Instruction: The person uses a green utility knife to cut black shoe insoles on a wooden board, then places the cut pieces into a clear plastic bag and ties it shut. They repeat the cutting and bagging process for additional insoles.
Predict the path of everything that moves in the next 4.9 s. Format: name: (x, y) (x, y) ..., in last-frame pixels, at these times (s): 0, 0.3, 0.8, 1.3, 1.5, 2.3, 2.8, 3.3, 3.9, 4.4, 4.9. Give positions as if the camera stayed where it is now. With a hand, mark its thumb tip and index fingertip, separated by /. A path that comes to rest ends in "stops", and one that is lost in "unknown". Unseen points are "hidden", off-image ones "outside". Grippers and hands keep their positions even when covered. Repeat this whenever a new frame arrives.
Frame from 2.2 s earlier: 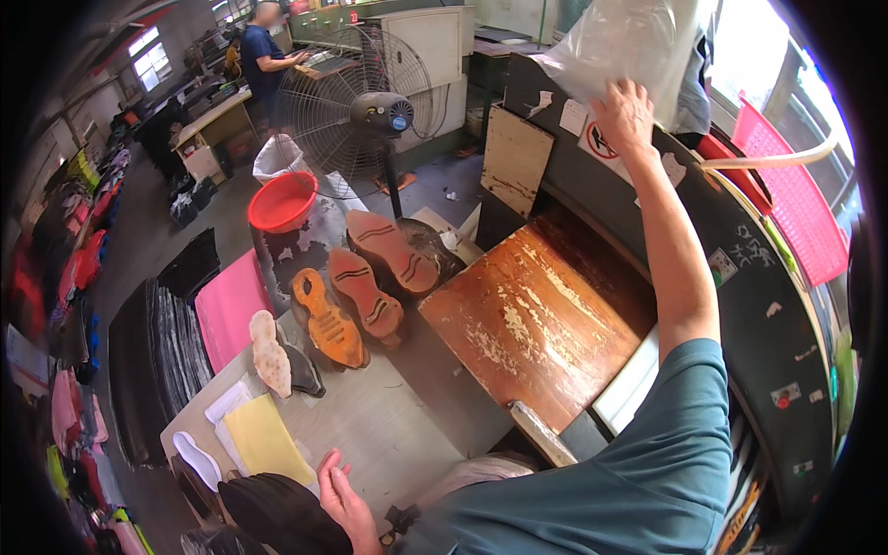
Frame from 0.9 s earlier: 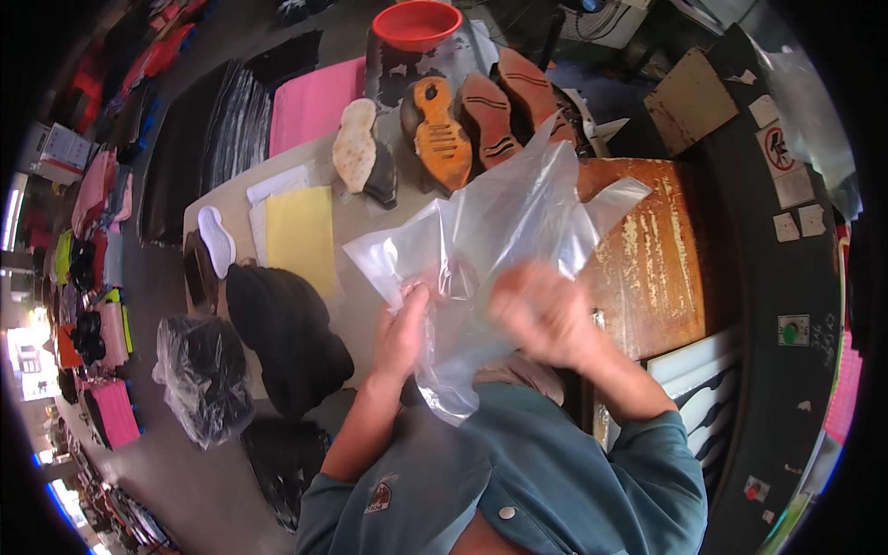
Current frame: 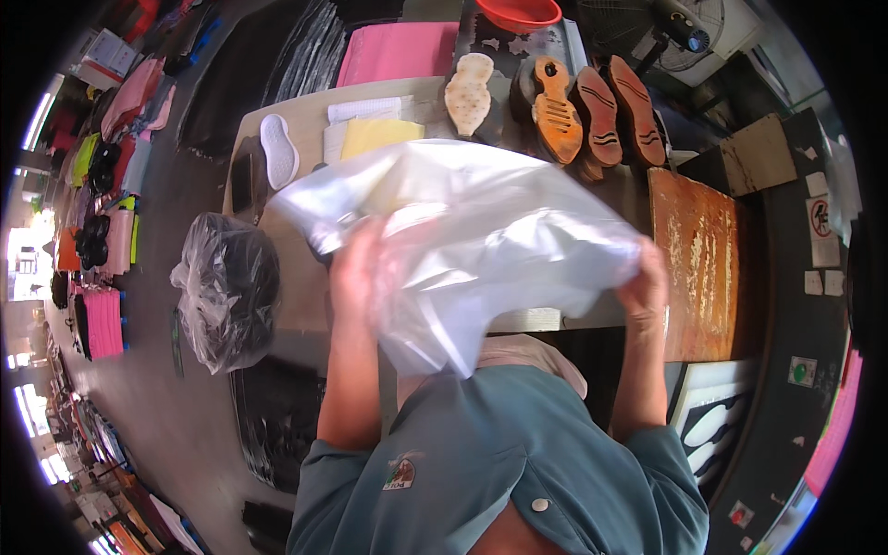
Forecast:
clear plastic bag: (465, 243) (602, 211) (507, 243) (476, 266) (443, 294) (478, 315) (493, 350) (400, 335) (337, 316) (308, 270) (290, 240)
left hand: (375, 225)/(391, 213) (519, 269)/(498, 219) (432, 247)/(455, 246) (401, 309)/(359, 247) (439, 287)/(408, 215) (374, 325)/(385, 309) (413, 403)/(413, 379) (290, 325)/(302, 313) (252, 285)/(252, 254) (265, 187)/(272, 158) (235, 233)/(249, 182)
right hand: (648, 249)/(639, 250) (703, 275)/(700, 256) (563, 235)/(563, 245) (640, 181)/(635, 184) (526, 279)/(537, 263) (570, 326)/(572, 304) (605, 289)/(595, 253) (512, 381)/(495, 335) (472, 375)/(452, 341) (356, 341)/(347, 294) (346, 286)/(323, 266)

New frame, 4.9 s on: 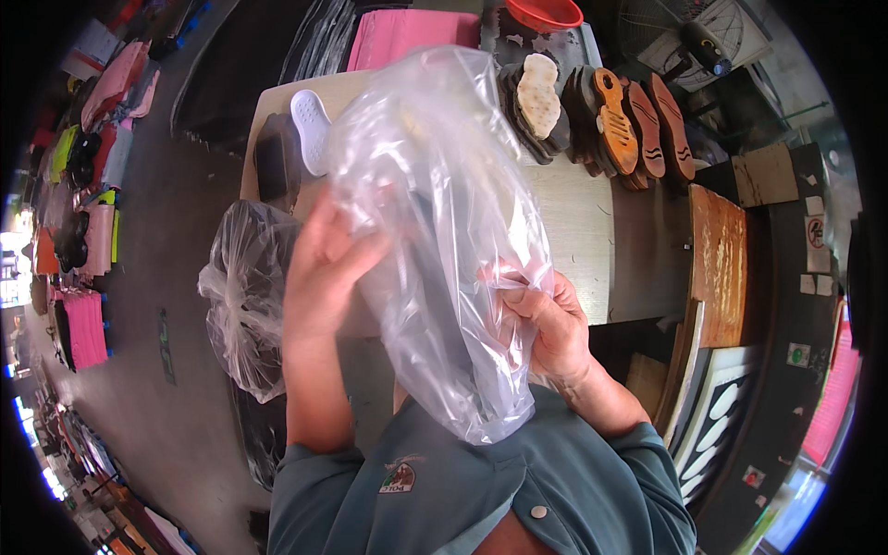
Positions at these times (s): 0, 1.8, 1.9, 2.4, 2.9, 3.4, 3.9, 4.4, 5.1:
clear plastic bag: (444, 243) (458, 270) (459, 269) (463, 267) (453, 264) (463, 264) (475, 270) (469, 268) (470, 262)
left hand: (365, 229)/(354, 161) (427, 358)/(433, 343) (433, 368)/(442, 354) (432, 353)/(434, 351) (383, 261)/(394, 257) (399, 190)/(399, 200) (412, 167)/(402, 179) (393, 180)/(390, 192) (393, 241)/(388, 244)
right hand: (517, 297)/(487, 275) (497, 352)/(484, 335) (499, 364)/(485, 344) (483, 367)/(478, 351) (511, 265)/(500, 248) (482, 226)/(474, 226) (464, 197)/(462, 199) (476, 226)/(476, 225) (487, 270)/(483, 267)

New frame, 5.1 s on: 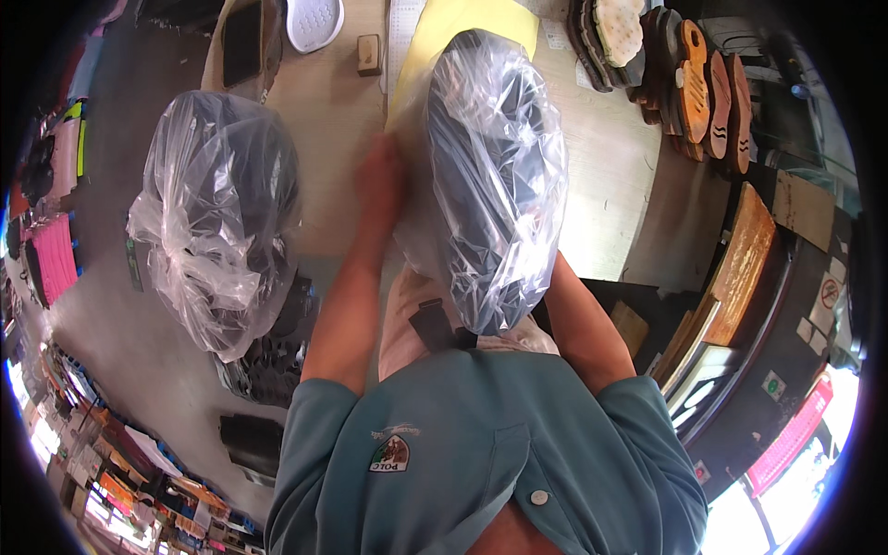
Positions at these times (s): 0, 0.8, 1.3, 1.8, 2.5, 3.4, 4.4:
clear plastic bag: (488, 180) (487, 187) (472, 190) (479, 188) (504, 187) (480, 183) (462, 174)
left hand: (396, 140)/(389, 143) (412, 216)/(402, 235) (379, 229)/(382, 247) (413, 221)/(417, 225) (421, 201)/(422, 193) (434, 131)/(437, 128) (434, 178)/(442, 179)
right hand: (505, 193)/(499, 186) (504, 207)/(498, 181) (505, 187)/(507, 175) (502, 194)/(502, 186) (514, 196)/(517, 187) (491, 130)/(488, 129) (475, 144)/(473, 145)

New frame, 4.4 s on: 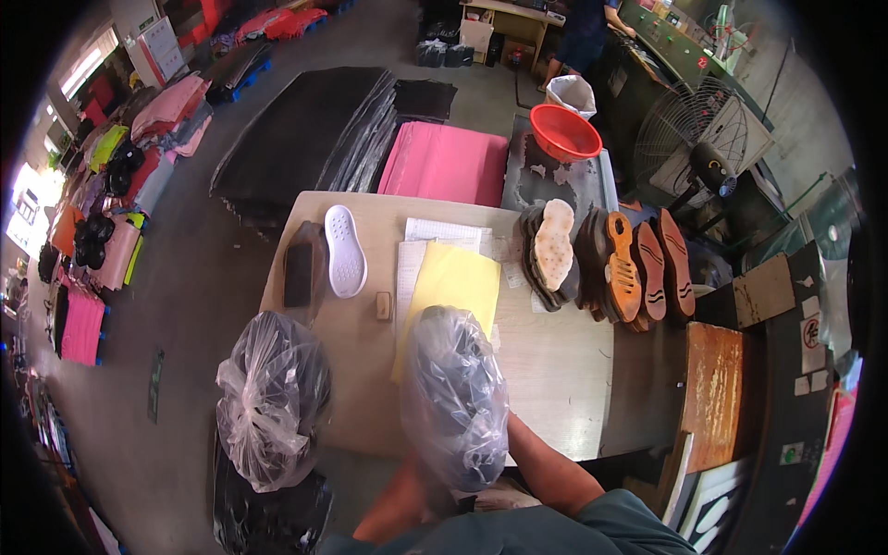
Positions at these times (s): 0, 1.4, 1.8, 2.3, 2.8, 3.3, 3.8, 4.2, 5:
clear plastic bag: (455, 395) (460, 432) (491, 390) (508, 425) (513, 417) (524, 421) (523, 411) (518, 405) (464, 411)
stack of black insoles: (458, 395) (465, 433) (512, 395) (491, 392) (477, 404) (480, 422) (486, 414) (485, 414) (473, 425)
left hand: (432, 399)/(439, 400) (426, 430)/(441, 435) (443, 373)/(471, 382) (491, 410)/(478, 417) (489, 414)/(501, 376) (494, 422)/(488, 386) (487, 429)/(472, 387) (496, 425)/(477, 384) (499, 424)/(478, 387)
right hand: (462, 372)/(463, 372) (469, 413)/(464, 415) (529, 372)/(503, 370) (504, 407)/(514, 416) (532, 373)/(526, 377) (478, 317)/(478, 303) (467, 313)/(464, 311) (465, 282)/(467, 279) (491, 300)/(482, 294)

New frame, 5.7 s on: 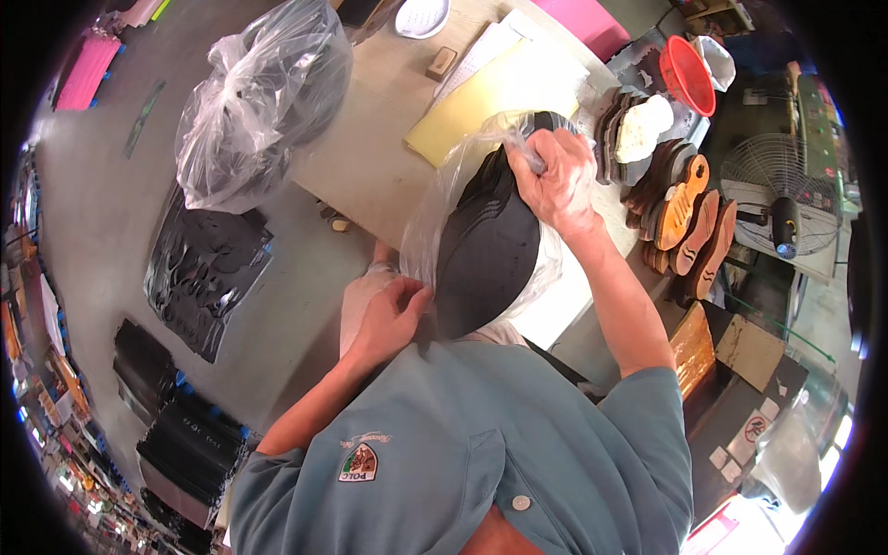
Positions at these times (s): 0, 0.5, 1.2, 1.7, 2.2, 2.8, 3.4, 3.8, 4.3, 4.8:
clear plastic bag: (465, 229) (468, 245) (477, 251) (477, 250) (475, 247) (542, 263) (530, 240) (525, 245) (527, 254) (515, 276)
stack of black insoles: (495, 229) (499, 249) (503, 255) (512, 251) (510, 243) (557, 227) (505, 239) (499, 248) (502, 257) (496, 261)
left hand: (425, 292)/(420, 289) (413, 331)/(415, 334) (438, 360)/(439, 352) (537, 321)/(557, 305) (446, 391)/(437, 373) (480, 313)/(514, 308) (578, 218)/(585, 152) (559, 234)/(588, 163) (547, 239)/(565, 213) (552, 233)/(584, 210)
right hand: (515, 144)/(538, 158) (513, 135)/(532, 149) (509, 134)/(523, 141) (506, 134)/(518, 138) (506, 135)/(520, 142) (568, 96)/(577, 112) (589, 55)/(604, 58) (615, 56)/(625, 47) (644, 69)/(646, 62) (646, 85)/(646, 76)

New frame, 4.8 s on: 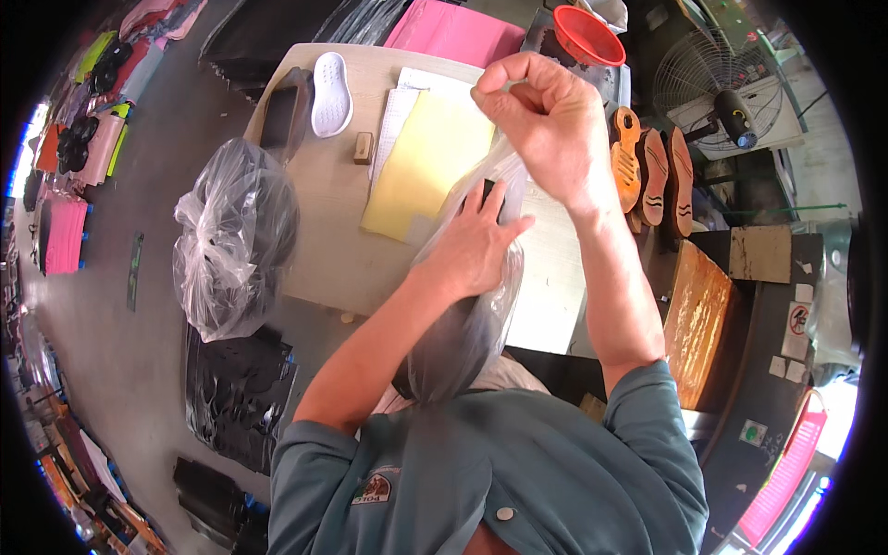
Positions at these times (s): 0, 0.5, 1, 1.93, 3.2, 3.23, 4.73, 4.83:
clear plastic bag: (472, 305) (495, 287) (489, 296) (457, 274) (448, 284) (448, 283) (468, 280) (457, 283)
left hand: (504, 253)/(523, 219) (497, 216)/(511, 208) (488, 180)/(499, 154) (469, 286)/(484, 305) (500, 246)/(504, 247) (497, 243)/(504, 245) (466, 292)/(466, 282) (461, 292)/(464, 288)
right hand: (487, 99)/(486, 90) (497, 145)/(487, 121) (520, 261)/(491, 139) (531, 234)/(527, 184) (536, 256)/(508, 230) (537, 259)/(510, 235) (497, 196)/(502, 202) (499, 194)/(501, 195)

